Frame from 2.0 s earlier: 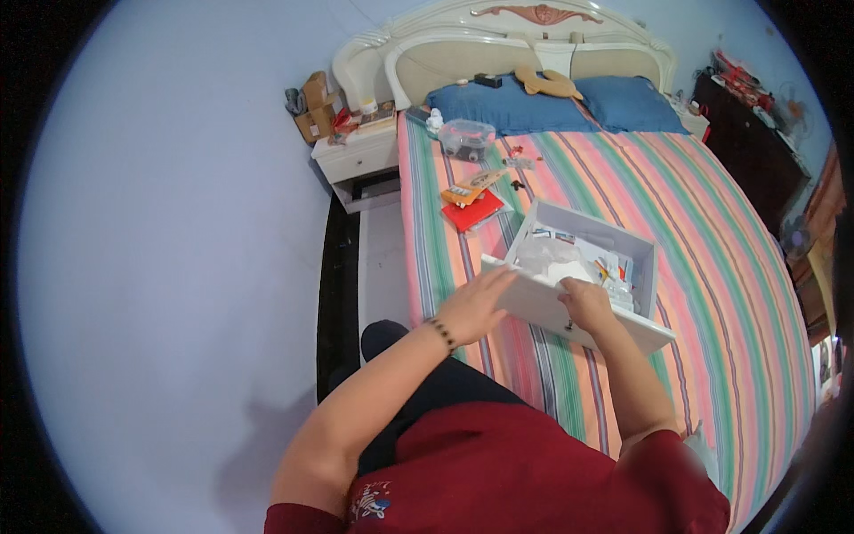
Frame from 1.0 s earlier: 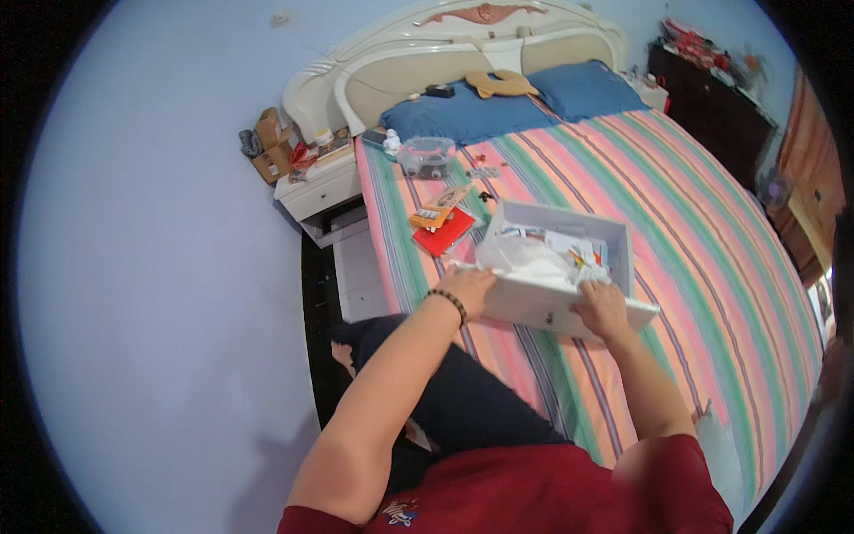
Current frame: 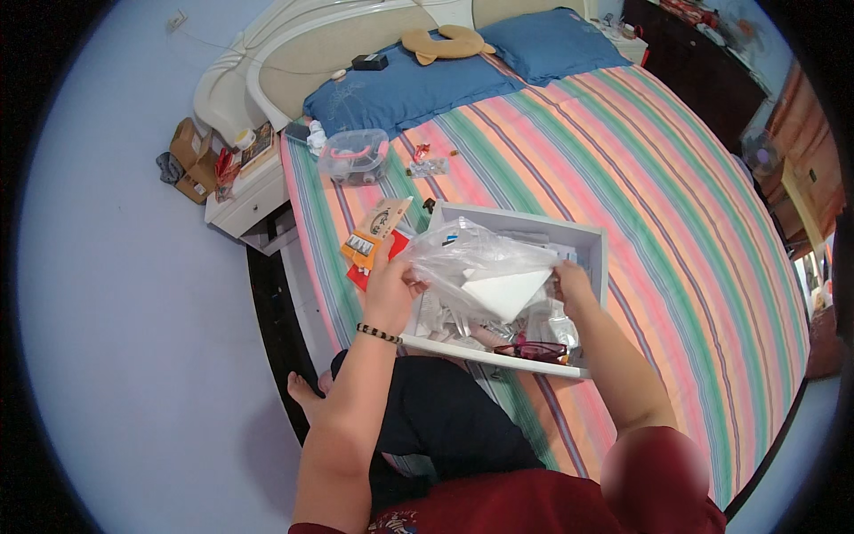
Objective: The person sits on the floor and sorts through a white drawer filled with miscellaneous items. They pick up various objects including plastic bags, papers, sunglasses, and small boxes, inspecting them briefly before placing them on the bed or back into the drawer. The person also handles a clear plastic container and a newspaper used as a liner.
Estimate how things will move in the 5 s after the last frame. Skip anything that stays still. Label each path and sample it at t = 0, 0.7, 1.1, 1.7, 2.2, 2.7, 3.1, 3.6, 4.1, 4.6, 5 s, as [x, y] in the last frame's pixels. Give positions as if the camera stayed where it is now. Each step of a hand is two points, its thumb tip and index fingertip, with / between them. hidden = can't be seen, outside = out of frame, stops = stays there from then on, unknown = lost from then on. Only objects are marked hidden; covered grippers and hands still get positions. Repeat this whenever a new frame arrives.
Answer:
translucent plastic bag: [483, 270] [504, 306] [485, 287] [438, 280] [439, 280] [453, 285] [452, 284] [459, 283] [464, 319] [453, 313] [436, 297]
silver foil sachets: [551, 324] [551, 324] [551, 324] [551, 324] [551, 324] [548, 317] [540, 325] [591, 262] [540, 300] [464, 269] [444, 290]
left hand: [407, 260]/[396, 235] [433, 294]/[440, 283] [370, 240]/[387, 228] [333, 273]/[347, 273] [331, 283]/[343, 281] [390, 290]/[396, 262] [387, 293]/[394, 268] [399, 289]/[407, 263] [432, 306]/[424, 260] [390, 293]/[397, 250] [314, 290]/[314, 259]
right hand: [553, 263]/[543, 265] [580, 284]/[575, 274] [592, 177]/[584, 180] [570, 291]/[574, 268] [592, 246]/[598, 248] [555, 338]/[561, 285] [555, 347]/[550, 309] [604, 252]/[591, 248] [557, 279]/[529, 252] [469, 247]/[476, 244] [532, 267]/[536, 267]

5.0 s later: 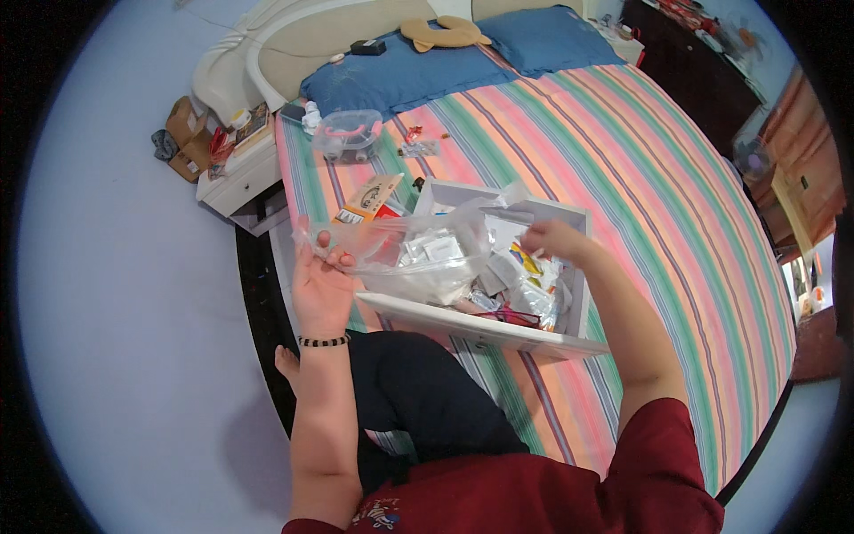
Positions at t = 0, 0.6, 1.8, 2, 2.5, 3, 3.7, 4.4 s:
translucent plastic bag: [424, 258] [419, 262] [425, 265] [427, 266] [428, 268] [416, 268] [452, 264] [460, 264]
second bunch of silver foil sachets: [528, 294] [515, 269] [497, 279] [495, 281] [514, 245] [432, 254] [447, 263] [461, 263]
left hand: [306, 246]/[308, 219] [280, 251]/[283, 226] [299, 257]/[299, 231] [304, 257]/[307, 231] [364, 256]/[354, 219] [329, 252]/[331, 222] [398, 239]/[406, 204] [420, 248]/[423, 212]
right hand: [519, 241]/[522, 244] [536, 281]/[542, 269] [513, 304]/[504, 271] [511, 301]/[505, 271] [521, 250]/[503, 224] [460, 254]/[467, 226] [508, 234]/[517, 229] [504, 227]/[503, 233]

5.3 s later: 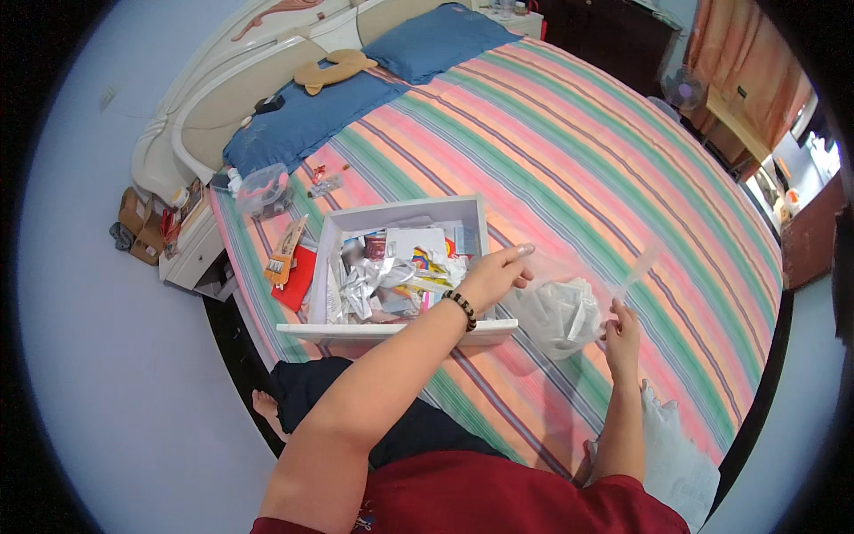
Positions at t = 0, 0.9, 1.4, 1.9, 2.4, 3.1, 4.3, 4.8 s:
translucent plastic bag: [560, 307] [543, 272] stops
second bunch of silver foil sachets: [571, 312] [542, 282] stops
silver satin ribbon: [372, 280] [377, 273] [392, 274] [334, 228] [276, 198] [403, 129] [402, 168] [402, 168]
pink T-shaped roller: [386, 316] [386, 316] [386, 316] [386, 316] [386, 316] hidden [368, 264] [372, 217]
red-framed sunglasses: [406, 320] [406, 320] [406, 320] [406, 320] [406, 320] [406, 320] [406, 320] [398, 276]
left hand: [524, 259]/[535, 246] [367, 298]/[358, 258] [359, 284]/[369, 271] [312, 222]/[317, 204] [251, 208]/[250, 188] [351, 212]/[344, 187] [352, 257]/[358, 251] [374, 297]/[374, 293]
right hand: [614, 318]/[616, 297] [466, 276]/[455, 248] [459, 289]/[455, 265] [399, 273]/[408, 211] [366, 229]/[350, 235] [389, 118]/[390, 122] [399, 273]/[403, 273] [407, 234]/[396, 229]

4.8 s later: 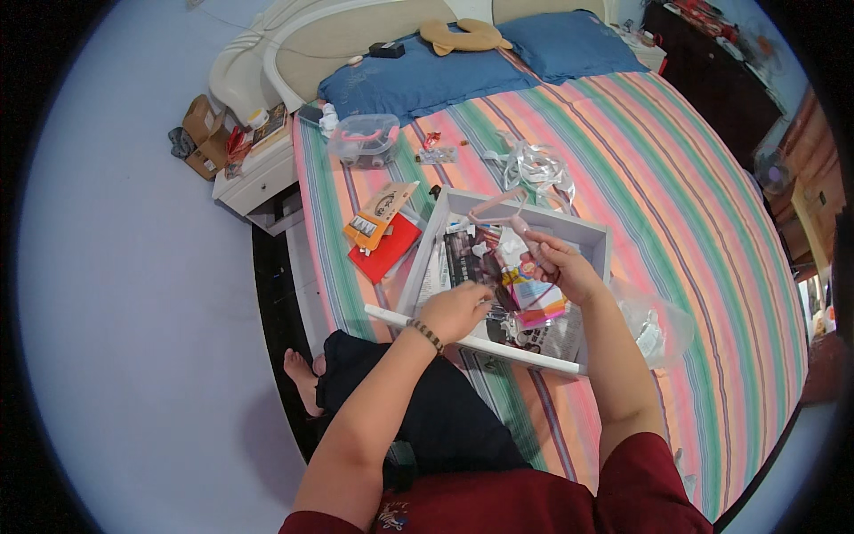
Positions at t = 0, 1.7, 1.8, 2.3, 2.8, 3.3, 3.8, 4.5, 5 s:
pink T-shaped roller: [510, 216] [630, 253] stops
red-framed sunglasses: [523, 291] [523, 257] [517, 257] [512, 253] [550, 201] [552, 192] stops
long black tickets: [458, 258] [458, 258] [458, 258] [458, 258] [458, 258] [458, 258] [450, 251] [499, 239] [488, 237]
white and blue ticket: hidden hidden hidden hidden hidden hidden hidden [490, 252] [475, 222]
left hand: [485, 302]/[483, 296] [484, 265]/[489, 265] [483, 266]/[489, 264] [510, 277]/[505, 249] [512, 280]/[501, 255] [447, 273]/[441, 272] [450, 295]/[444, 288] [455, 284]/[453, 270] [480, 233]/[492, 240]
right hand: [541, 247]/[527, 236] [541, 242]/[533, 217] [516, 268]/[518, 218] [523, 269]/[517, 235] [546, 201]/[545, 198] [529, 230]/[536, 222] [487, 294]/[480, 260] [515, 262]/[514, 255] [488, 260]/[488, 247]

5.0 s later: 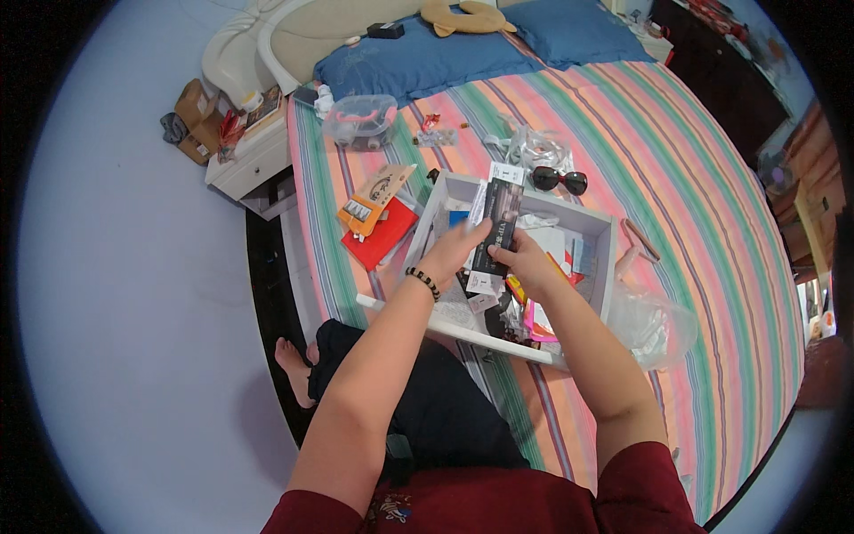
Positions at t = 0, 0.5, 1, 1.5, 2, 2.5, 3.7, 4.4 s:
long black tickets: [496, 227] [505, 228] [495, 235] [496, 235] [412, 211] [372, 187] [411, 207] [411, 207]
white and blue ticket: [478, 208] [453, 220] [442, 219] [477, 233] [410, 208] [370, 177] hidden hidden
photo with white back: [459, 219] [459, 219] [459, 219] [459, 219] [448, 223] [448, 231] [508, 269] [501, 265]
left hand: [484, 221]/[496, 228] [447, 220]/[457, 218] [418, 207]/[472, 226] [472, 239]/[468, 234] [422, 218]/[410, 213] [367, 193]/[351, 174] [500, 265]/[493, 253] [491, 267]/[489, 257]
right hand: [490, 248]/[491, 235] [510, 241]/[500, 231] [505, 252]/[494, 238] [499, 250]/[492, 237] [471, 224]/[474, 217] [477, 234]/[471, 216] [540, 248]/[537, 239] [539, 316]/[529, 274]

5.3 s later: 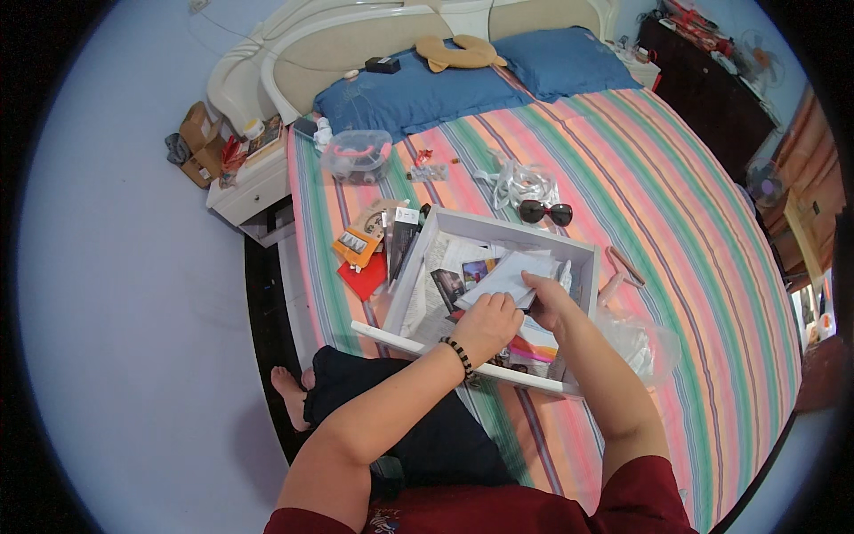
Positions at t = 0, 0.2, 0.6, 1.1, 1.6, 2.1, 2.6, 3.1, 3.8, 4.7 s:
photo with white back: [478, 296] [479, 288] [480, 261] [503, 281] [430, 234] [430, 244] stops
stack of white papers: [514, 279] [522, 266] [509, 280] [509, 286] [437, 242] [434, 251] stops
pink, orange and blue packet: [534, 342] [534, 342] [534, 342] [534, 342] [534, 342] [527, 319] [540, 285] [481, 294] [439, 315] [439, 315]
yellow printed packet: [518, 310] [518, 310] [518, 310] [518, 310] [518, 310] [518, 310] [518, 310] [518, 310] [521, 307] [598, 259]
left hand: [506, 323]/[508, 315] [499, 324]/[501, 314] [471, 257]/[468, 257] [493, 285]/[474, 258] [428, 245]/[423, 236] [421, 251]/[414, 242] stops
right hand: [523, 269]/[515, 274] [539, 258]/[532, 261] [520, 261]/[507, 262] [518, 259]/[504, 264] [538, 299]/[546, 284] [528, 316]/[534, 306] [540, 271]/[530, 278] [515, 280]/[505, 282] [533, 296]/[537, 290] [601, 257]/[602, 252]

